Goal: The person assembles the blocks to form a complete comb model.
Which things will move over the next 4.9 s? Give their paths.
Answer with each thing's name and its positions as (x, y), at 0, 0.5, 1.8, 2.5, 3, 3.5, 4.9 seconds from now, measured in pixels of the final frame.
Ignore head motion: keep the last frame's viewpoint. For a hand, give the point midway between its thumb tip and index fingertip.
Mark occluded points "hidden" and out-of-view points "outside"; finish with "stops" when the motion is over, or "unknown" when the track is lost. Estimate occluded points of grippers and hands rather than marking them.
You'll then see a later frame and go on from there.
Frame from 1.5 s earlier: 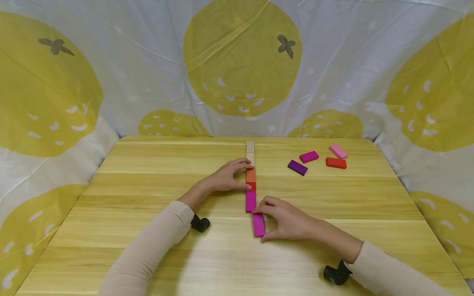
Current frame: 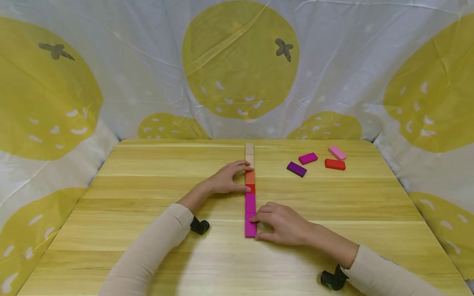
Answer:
purple block: (296, 169) (296, 169) (297, 169) (294, 161) (278, 149) (268, 144) (261, 146)
left hand: (247, 180) (247, 180) (246, 153) stops
right hand: (248, 232) (248, 231) (296, 171) (292, 162) (276, 149) (266, 143) (259, 144)

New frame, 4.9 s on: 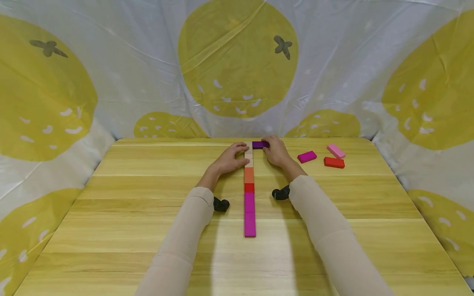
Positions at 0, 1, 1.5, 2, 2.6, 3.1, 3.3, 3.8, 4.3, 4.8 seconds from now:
magenta block: (307, 156) (307, 156) (307, 156) (307, 158) (308, 160) (304, 156) (299, 155) (285, 154) (272, 155) (263, 156)
right hand: (258, 143) (276, 143) (296, 146) (306, 156) (306, 161) (303, 157) (297, 156) (284, 156) (271, 156) (261, 158)

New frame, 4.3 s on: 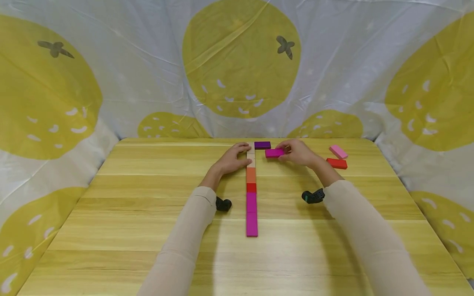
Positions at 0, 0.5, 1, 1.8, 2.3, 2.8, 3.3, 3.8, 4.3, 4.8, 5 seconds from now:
magenta block: (275, 153) (266, 155) stops
right hand: (273, 155) (263, 156) (262, 155) (260, 156) (266, 153) (284, 150) (305, 150) (325, 156) (330, 164) (326, 163) (320, 162)

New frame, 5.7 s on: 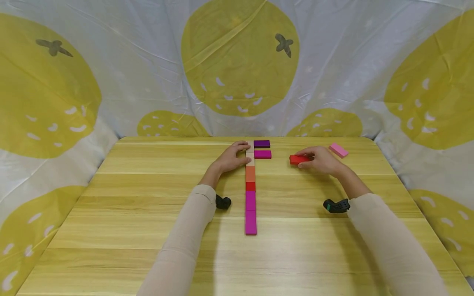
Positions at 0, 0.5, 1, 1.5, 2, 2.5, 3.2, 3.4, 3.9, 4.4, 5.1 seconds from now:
red block: (300, 160) (284, 162) (270, 166) (265, 166) stops
right hand: (293, 162) (277, 164) (263, 166) (258, 166) (257, 167) (256, 168) (264, 164) (271, 160) (291, 153) (317, 148) (336, 149)

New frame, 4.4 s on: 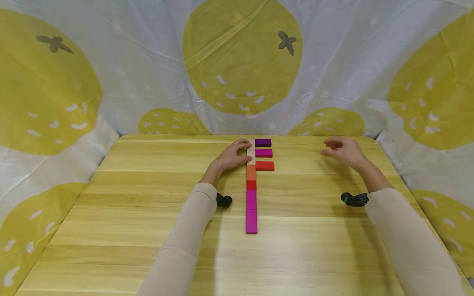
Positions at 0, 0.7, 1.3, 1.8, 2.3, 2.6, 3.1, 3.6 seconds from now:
light pink block: (340, 149) (340, 149) (340, 149) (339, 150) (327, 149) (319, 150) (300, 155) (286, 164)
right hand: (319, 147) (337, 149) (339, 150) (337, 151) (326, 150) (317, 152) (300, 156) (284, 166)

